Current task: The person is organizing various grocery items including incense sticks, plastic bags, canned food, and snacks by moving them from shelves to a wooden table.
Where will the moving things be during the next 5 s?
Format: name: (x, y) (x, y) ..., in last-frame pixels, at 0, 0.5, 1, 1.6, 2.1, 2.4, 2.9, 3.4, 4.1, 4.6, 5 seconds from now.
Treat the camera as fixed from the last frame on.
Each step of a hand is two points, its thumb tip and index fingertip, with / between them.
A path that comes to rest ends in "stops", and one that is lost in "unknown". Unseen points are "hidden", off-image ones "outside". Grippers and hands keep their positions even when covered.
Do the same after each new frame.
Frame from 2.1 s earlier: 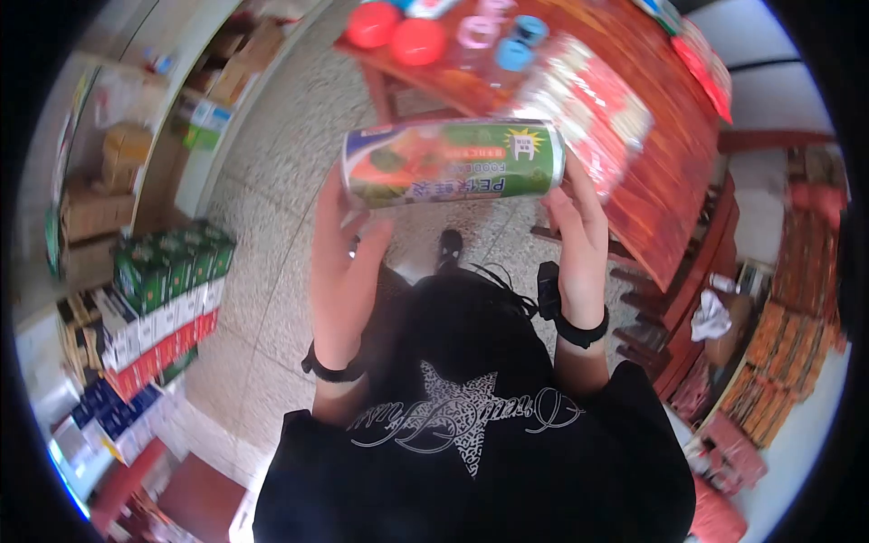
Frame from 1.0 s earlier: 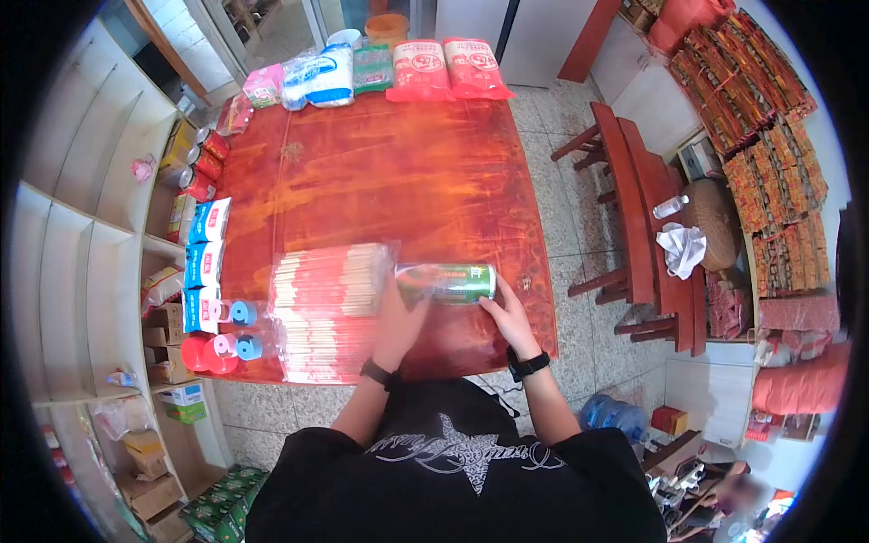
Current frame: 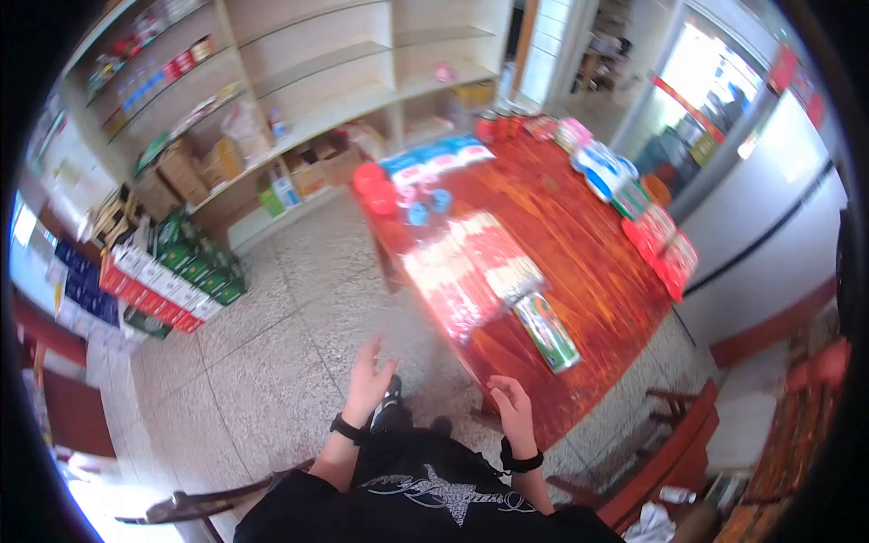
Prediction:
clear packet with rainbow label: hidden (207, 104) (207, 104) (207, 104) (207, 104) (207, 104) (207, 104) (206, 104) (214, 118) (229, 135) (227, 193)
left hand: (394, 358)/(379, 330) (256, 359)/(241, 344) (179, 324)/(174, 316) (181, 199)/(176, 193) (179, 185)/(175, 185) (166, 165)/(163, 164) (182, 132)/(182, 131) (186, 106)/(187, 106) (197, 119)/(206, 112) (216, 127)/(229, 117) (220, 174)/(235, 163)
right hand: (495, 386)/(494, 374) (327, 323)/(325, 317) (219, 271)/(220, 268) (247, 154)/(245, 154) (233, 143)/(233, 143) (211, 125)/(212, 124) (218, 106)/(220, 103) (212, 94)/(216, 91) (208, 115)/(219, 107) (213, 145)/(224, 141) (204, 215)/(214, 213)

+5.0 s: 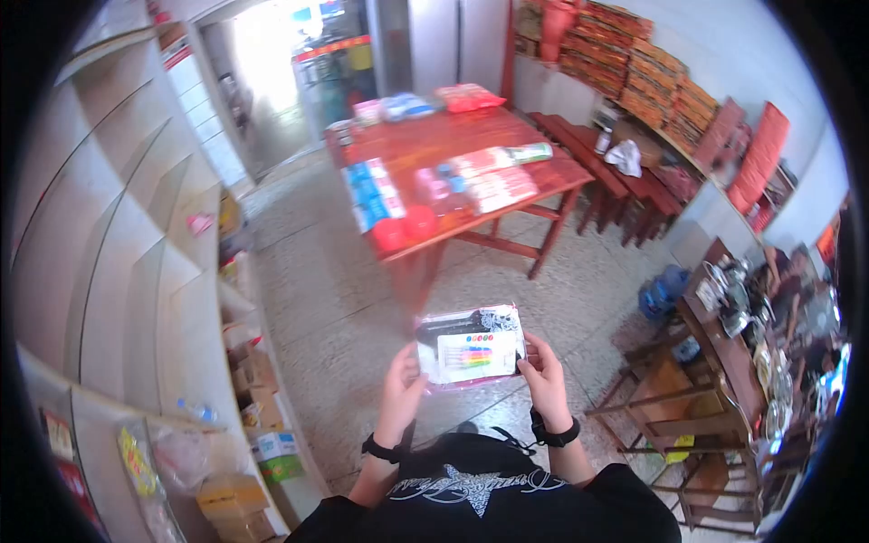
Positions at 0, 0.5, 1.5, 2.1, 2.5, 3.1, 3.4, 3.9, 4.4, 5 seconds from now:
clear packet with rainbow label: (470, 346) (574, 312) (560, 176) (553, 170) (545, 170) (552, 173) stops
left hand: (427, 374)/(416, 341) (543, 304)/(545, 282) (538, 177)/(534, 164) (543, 183)/(533, 177) (553, 174)/(533, 168) (521, 292)/(499, 302) (548, 413)/(528, 435) (522, 478)/(507, 494) (500, 466)/(501, 465) (440, 502)/(445, 501)
right hand: (520, 359)/(523, 331) (603, 338)/(609, 321) (584, 181)/(583, 175) (574, 161)/(568, 158) (562, 177)/(562, 168) (534, 197)/(530, 197) (506, 289)/(502, 295) (442, 369)/(438, 372) (412, 358)/(418, 360) (372, 406)/(374, 402)

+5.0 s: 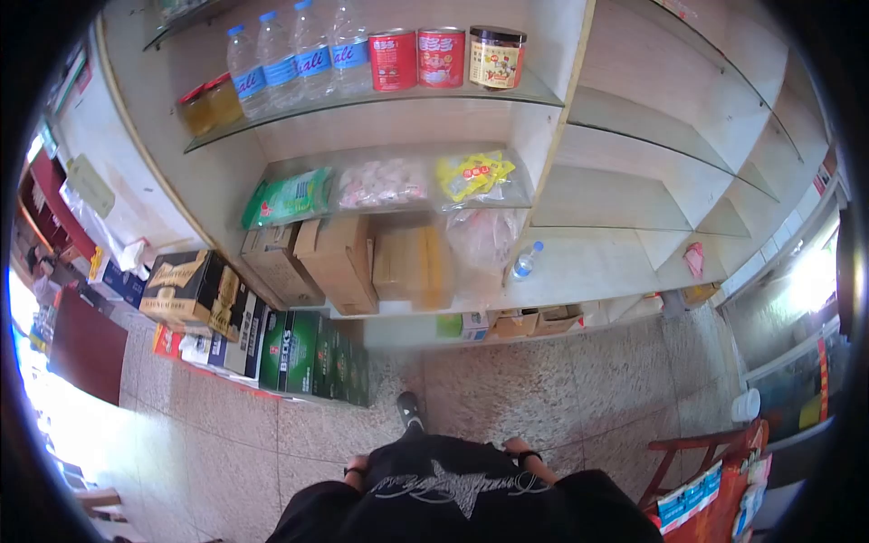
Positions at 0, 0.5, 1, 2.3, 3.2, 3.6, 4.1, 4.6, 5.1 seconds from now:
clear bag of yellow snack packets: (477, 176) (477, 176) (477, 176) (518, 292) outside outside hidden hidden hidden
left hand: (371, 456)/(368, 458) (415, 243)/(416, 231) (442, 203)/(445, 200) (462, 258)/(490, 250) outside outside unknown
right hand: (498, 444)/(500, 445) (522, 241)/(518, 238) (534, 194)/(527, 192) (527, 353)/(545, 332) outside outside unknown

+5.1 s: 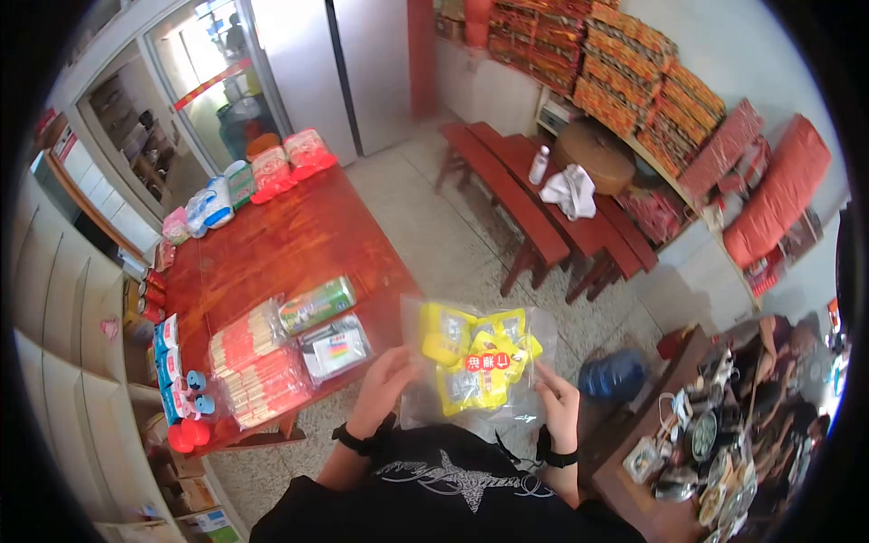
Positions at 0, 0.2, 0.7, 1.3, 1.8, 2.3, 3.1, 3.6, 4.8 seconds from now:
clear bag of yellow snack packets: (479, 358) (465, 314) (422, 277) (432, 307) (412, 289) stops
left hand: (413, 366)/(411, 344) (399, 320)/(394, 300) (404, 319)/(368, 309) (459, 343)/(424, 358) (459, 364)/(434, 383) outside outside outside unknown
right hand: (540, 383)/(537, 363) (529, 325)/(522, 304) (454, 230)/(439, 228) (434, 256)/(423, 263) (431, 260)/(416, 237) (452, 473)/(428, 475) outside outside unknown

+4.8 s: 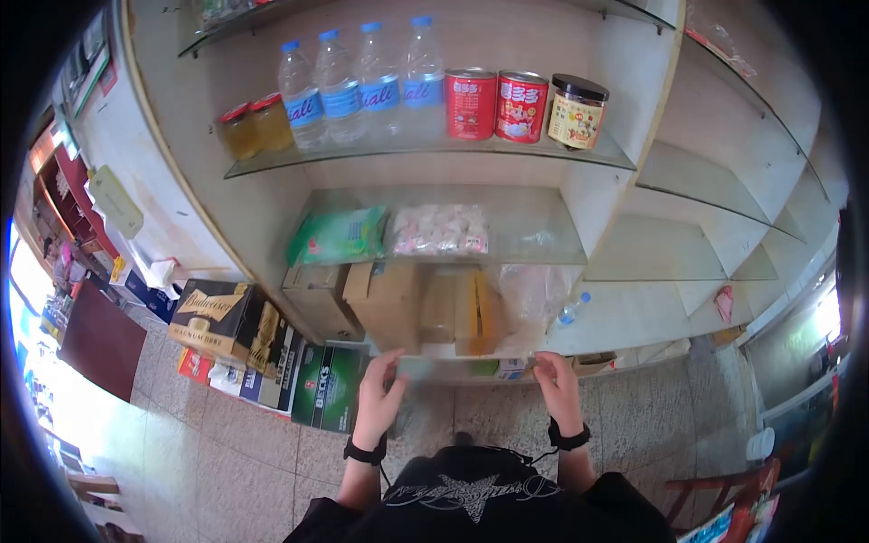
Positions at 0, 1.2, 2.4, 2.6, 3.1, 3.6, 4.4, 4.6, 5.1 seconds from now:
clear bag of white and pink wrapped sweets: (439, 231) (478, 243) outside outside hidden hidden hidden hidden hidden
left hand: (405, 372)/(401, 349) (434, 227)/(433, 206) outside outside unknown
right hand: (537, 364)/(539, 351) (508, 280)/(509, 278) outside outside unknown

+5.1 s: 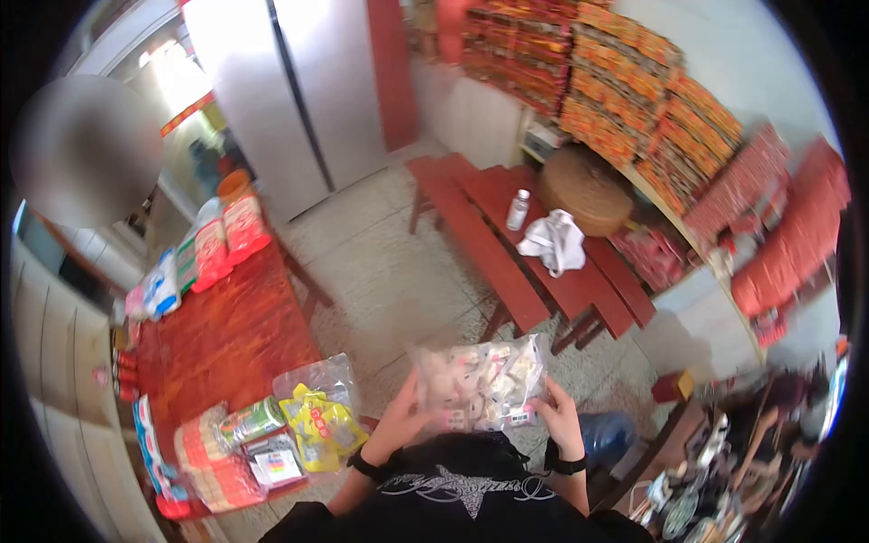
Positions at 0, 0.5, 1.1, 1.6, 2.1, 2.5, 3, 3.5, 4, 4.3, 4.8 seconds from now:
clear bag of white and pink wrapped sweets: (479, 384) (446, 300) (344, 317) (294, 321) stops
left hand: (430, 410)/(414, 360) (424, 354)/(380, 325) (340, 365)/(302, 370) (297, 340)/(277, 366) (328, 352)/(315, 380) (440, 427)/(435, 457) (602, 468)/(600, 489) outside outside outside unknown
right hand: (531, 398)/(537, 371) (496, 276)/(481, 252) (359, 270)/(339, 265) (288, 277)/(269, 284) (298, 293)/(271, 283) (329, 318)/(301, 313) (481, 465)/(468, 484) outside outside outside outside

